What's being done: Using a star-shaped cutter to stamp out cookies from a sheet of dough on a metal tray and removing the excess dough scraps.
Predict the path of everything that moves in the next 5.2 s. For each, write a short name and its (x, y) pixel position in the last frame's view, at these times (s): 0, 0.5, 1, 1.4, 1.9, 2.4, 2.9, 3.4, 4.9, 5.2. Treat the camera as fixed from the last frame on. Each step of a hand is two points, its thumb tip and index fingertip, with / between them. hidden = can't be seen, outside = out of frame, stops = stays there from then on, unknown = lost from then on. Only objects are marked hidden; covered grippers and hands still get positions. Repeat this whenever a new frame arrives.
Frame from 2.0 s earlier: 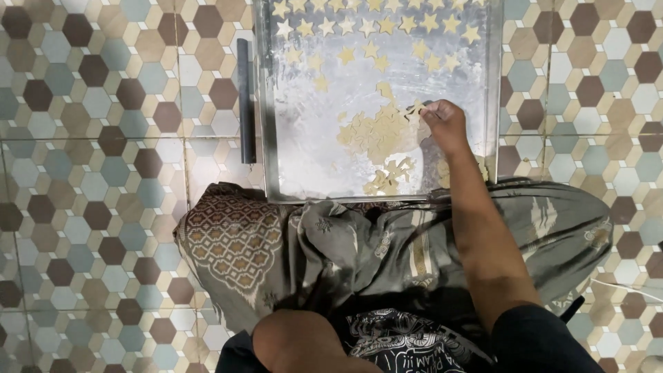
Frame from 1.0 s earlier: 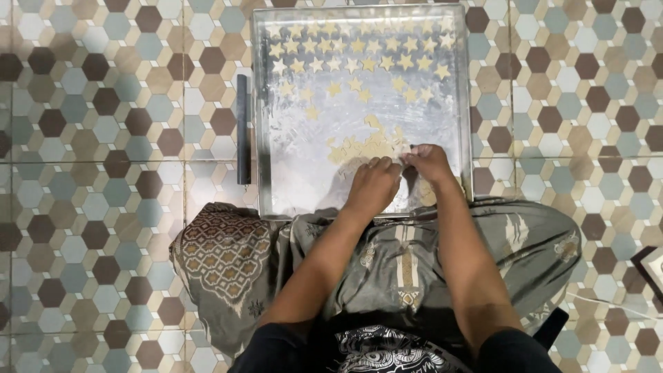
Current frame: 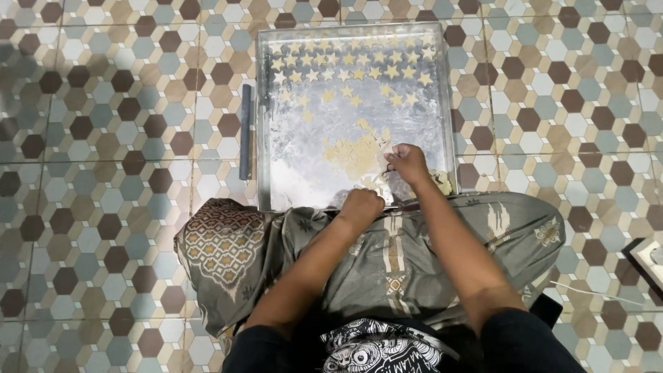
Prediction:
thin strip of scrap dough: hidden hidden hidden (388, 149) (397, 150) (400, 140) (398, 132) (403, 126) (398, 127) (398, 127)
left hand: (368, 206)/(371, 207) (372, 187)/(369, 184) (381, 168)/(375, 165) (366, 172)/(368, 173) (370, 178)/(372, 182) (373, 165)/(372, 165) (364, 163)/(367, 160) (367, 170)/(369, 165) (388, 183)/(380, 158) (390, 184)/(380, 160)
right hand: (387, 157)/(390, 155) (388, 152)/(390, 151) (389, 157)/(389, 161) (393, 156)/(392, 159) (406, 160)/(411, 162) (414, 149)/(417, 150) (417, 135)/(415, 135) (404, 145)/(406, 143) (395, 149)/(397, 151) (397, 143)/(398, 147)

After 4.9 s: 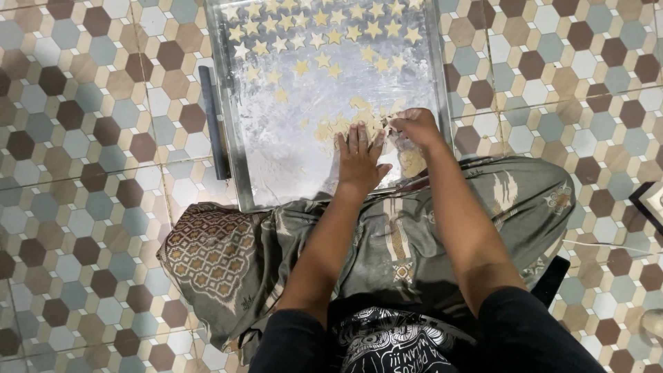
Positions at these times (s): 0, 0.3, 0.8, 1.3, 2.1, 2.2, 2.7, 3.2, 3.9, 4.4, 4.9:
pale dough star: (387, 123) (390, 122) (388, 112) (311, 85) stops
pale dough star: hidden hidden hidden hidden hidden hidden hidden (395, 125) (392, 120) (395, 119) (407, 110)
left hand: (390, 164)/(379, 134) (393, 164)/(378, 137) (393, 166)/(379, 140) (380, 175)/(374, 150) (379, 182)/(378, 173) (379, 183)/(377, 174) (382, 183)/(380, 173) (402, 168)/(387, 138) (404, 166)/(392, 136) (406, 167)/(391, 137) (404, 174)/(400, 144)
right hand: (394, 122)/(396, 124) (397, 116)/(398, 120) (385, 109)/(386, 111) (391, 101)/(394, 100) (396, 142)/(401, 132) (397, 141)/(402, 130) (392, 140)/(394, 124) (396, 131)/(398, 116) (398, 124)/(400, 110) (400, 122)/(400, 111) (405, 112)/(411, 100)

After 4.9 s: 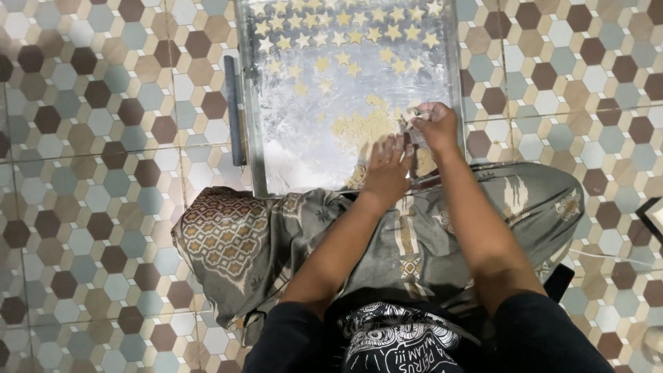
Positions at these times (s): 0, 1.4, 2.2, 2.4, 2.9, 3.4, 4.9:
left hand: (410, 178)/(409, 149) (393, 222)/(393, 221) (395, 228)/(395, 221) (395, 230)/(395, 223) (392, 231)/(392, 223) (335, 190)/(333, 186) (337, 193)/(335, 185)
right hand: (415, 119)/(421, 108) (313, 36)/outside (407, 94)/(423, 56) (438, 101)/(446, 77) (455, 118)/(454, 119) (427, 140)/(424, 135) (371, 128)/(379, 121)

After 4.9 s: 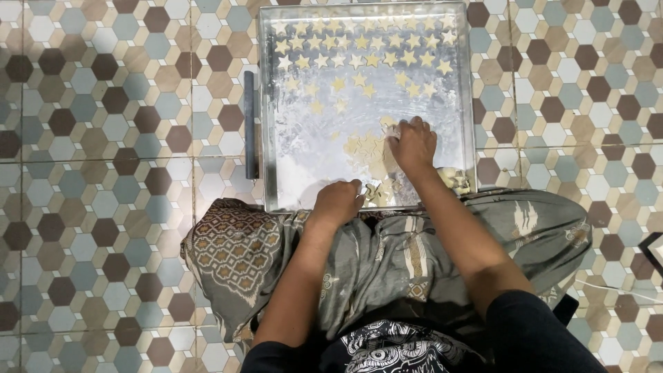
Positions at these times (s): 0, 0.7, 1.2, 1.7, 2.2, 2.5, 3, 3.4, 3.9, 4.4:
pale dough star: hidden (380, 133) (367, 110) (394, 78) stops
jagged dough scrap: (386, 121) (386, 121) (386, 121) (386, 121) (386, 121) (386, 121) (390, 119) (416, 119) (429, 128) hidden
right hand: (393, 139)/(400, 132) (385, 140)/(388, 137) (369, 108)/(377, 102) (412, 127)/(421, 115) (432, 144)/(433, 133) (410, 142)/(417, 132) (395, 125)/(399, 116) (413, 125)/(420, 122) (434, 135)/(438, 130) (397, 139)/(402, 130)

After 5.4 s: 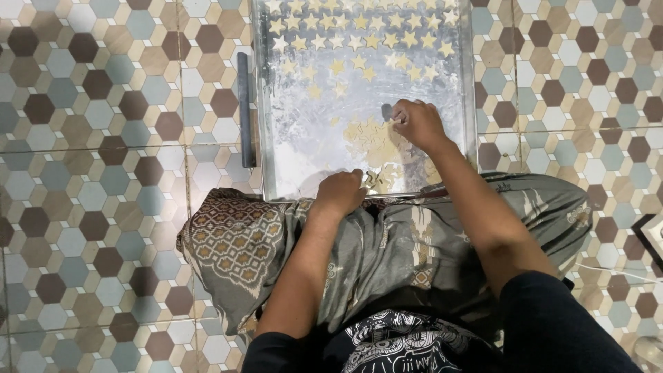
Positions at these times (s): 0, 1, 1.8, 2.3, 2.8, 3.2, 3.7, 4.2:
pale dough star: (395, 121) (399, 121) (455, 87) (453, 71) stops
left hand: (363, 190)/(355, 182) (395, 153)/(384, 125) (402, 156)/(387, 125) (359, 137)/(352, 118) (348, 132)/(351, 130) (350, 134)/(353, 132) (332, 128)/(334, 123) (331, 131)/(333, 125)
right hand: (397, 129)/(396, 119) (401, 125)/(401, 114) (452, 87)/(458, 77) (453, 106)/(459, 95) (421, 137)/(414, 125) (429, 130)/(423, 123) (448, 121)/(444, 109) (384, 126)/(376, 120)

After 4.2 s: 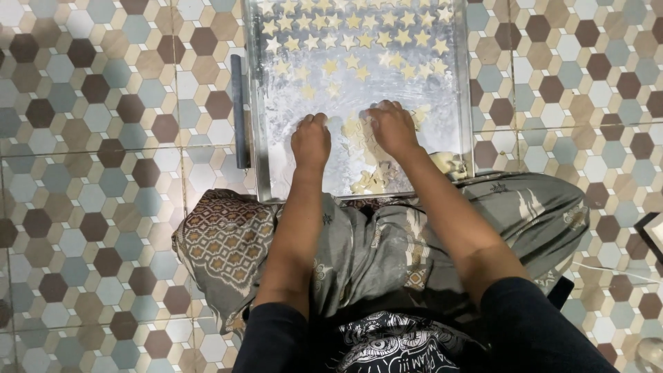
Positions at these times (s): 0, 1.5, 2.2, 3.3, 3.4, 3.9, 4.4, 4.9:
pale dough star: hidden hidden (359, 147) (328, 124) (326, 125) (308, 144) (309, 145) (328, 148)
pale dough star: hidden hidden hidden hidden hidden (355, 170) (344, 170) (397, 79)
left hand: (321, 128)/(324, 122) (352, 154)/(354, 134) (358, 158)/(358, 150) (332, 127)/(330, 126) (326, 128)/(326, 128) (310, 143)/(309, 142) (312, 147)/(313, 147) (331, 150)/(330, 148)
right hand: (374, 122)/(366, 117) (377, 151)/(371, 138) (374, 147)/(371, 144) (370, 167)/(369, 160) (367, 168)/(368, 163) (355, 170)/(360, 158) (349, 167)/(351, 163) (381, 128)/(393, 109)

